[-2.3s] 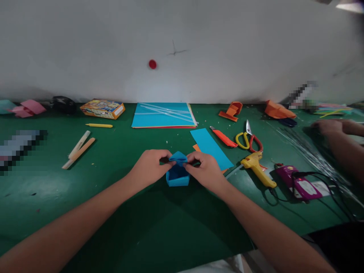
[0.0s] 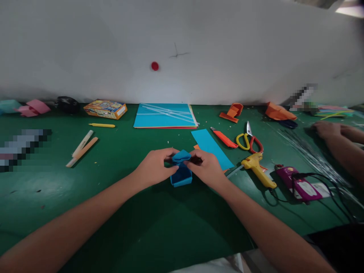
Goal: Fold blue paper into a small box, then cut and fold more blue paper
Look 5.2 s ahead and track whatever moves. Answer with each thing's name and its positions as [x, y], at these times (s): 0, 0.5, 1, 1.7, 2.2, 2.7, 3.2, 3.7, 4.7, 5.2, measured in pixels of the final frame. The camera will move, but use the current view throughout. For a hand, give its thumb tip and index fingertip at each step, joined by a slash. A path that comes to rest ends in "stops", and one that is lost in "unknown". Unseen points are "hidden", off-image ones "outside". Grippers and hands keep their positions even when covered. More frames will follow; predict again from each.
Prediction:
small blue paper box: [181, 171] [180, 171] [175, 176] [178, 180] [179, 184] [184, 187] [172, 184] [171, 186] [175, 190] [173, 184]
left hand: [178, 166]/[184, 160] [173, 164]/[180, 157] [170, 165]/[169, 167] [173, 169]/[183, 171] [174, 173]/[181, 172] [179, 178]/[182, 172] [166, 171]/[168, 175] [164, 175]/[166, 175] [166, 182]/[160, 186] [163, 174]/[164, 176]
right hand: [186, 162]/[185, 161] [186, 164]/[187, 167] [184, 168]/[185, 168] [188, 171]/[186, 169] [188, 172]/[183, 174] [188, 177]/[183, 174] [186, 178]/[176, 171] [182, 179]/[172, 173] [179, 179]/[178, 183] [180, 173]/[179, 177]

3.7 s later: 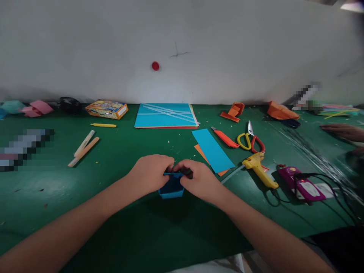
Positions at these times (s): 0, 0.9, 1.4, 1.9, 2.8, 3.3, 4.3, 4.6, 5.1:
small blue paper box: [172, 185] [175, 189] [173, 184] [176, 182] [177, 182] [175, 179] [178, 178] [178, 179] [175, 175]
left hand: [164, 175]/[166, 175] [166, 181]/[160, 186] [163, 174]/[164, 175] [163, 173]/[162, 180] [167, 170]/[160, 175] [167, 171]/[169, 172] [172, 186]/[175, 161] [173, 188]/[178, 163] [170, 186]/[170, 165]
right hand: [182, 179]/[172, 173] [179, 179]/[178, 182] [180, 173]/[179, 177] [178, 170]/[188, 172] [183, 168]/[184, 171] [181, 168]/[184, 171] [185, 165]/[180, 155] [183, 166]/[179, 167] [184, 166]/[178, 163]

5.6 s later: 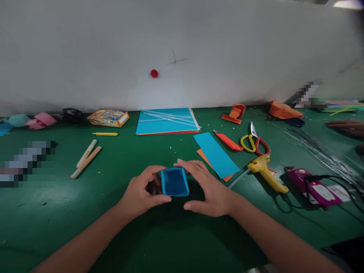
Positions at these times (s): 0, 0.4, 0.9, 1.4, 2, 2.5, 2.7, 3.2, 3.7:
small blue paper box: [175, 183] [178, 183] [178, 183] [168, 188] [183, 168] [174, 181] [153, 162] [100, 146] [88, 142]
left hand: [172, 198]/[166, 171] [174, 200]/[171, 167] [173, 198]/[171, 166] [166, 181]/[168, 186] [166, 179]/[169, 164] [172, 192]/[175, 175] [153, 170]/[152, 160] [101, 149]/[89, 142] [122, 150]/[124, 142]
right hand: [182, 207]/[177, 162] [181, 196]/[178, 159] [183, 193]/[178, 164] [179, 197]/[159, 194] [184, 181]/[185, 152] [178, 205]/[179, 159] [178, 200]/[183, 155] [178, 210]/[171, 167] [178, 210]/[165, 180]

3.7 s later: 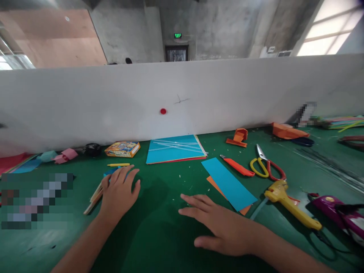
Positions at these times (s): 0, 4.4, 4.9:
large blue paper sheet: [175, 150] [164, 163] hidden
bunch of thin white strips: [176, 146] [179, 137] [168, 139]
left hand: [137, 180]/[139, 171] [162, 191]/[165, 187] unknown
right hand: [197, 253]/[180, 213] [193, 141]/[192, 137] [183, 144]/[182, 140]

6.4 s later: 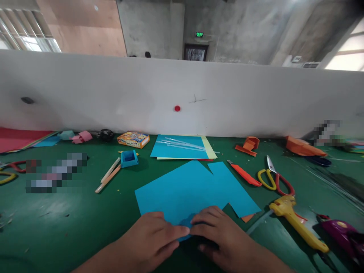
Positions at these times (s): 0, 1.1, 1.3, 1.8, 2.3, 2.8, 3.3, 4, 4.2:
large blue paper sheet: [183, 195] [183, 230] [183, 232] [206, 244] [192, 231] [189, 225] [188, 224] [186, 220] [186, 219]
left hand: [177, 240]/[187, 232] [136, 189]/[163, 192] [150, 207]/[164, 185] outside/[197, 259] [171, 267]/[188, 227] outside/[190, 236] outside/[201, 256] outside/[200, 251] outside/[202, 255]
right hand: [201, 245]/[187, 236] [216, 200]/[214, 194] [215, 200]/[211, 189] [216, 203]/[208, 199] [218, 198]/[210, 194] [220, 196]/[212, 192] [219, 197]/[211, 194] [203, 214]/[194, 203] [203, 214]/[193, 203]

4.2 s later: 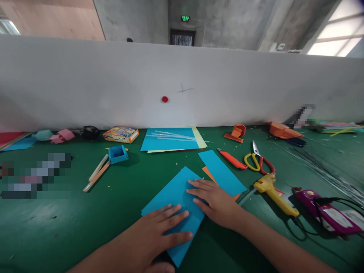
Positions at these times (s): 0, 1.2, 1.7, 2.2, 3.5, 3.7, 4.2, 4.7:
left hand: outside/[194, 236] [174, 267]/[195, 249] [169, 259]/[193, 249] [176, 272]/[195, 252] outside/[199, 247] outside/[199, 249] [174, 272]/[198, 250] [174, 272]/[198, 250]

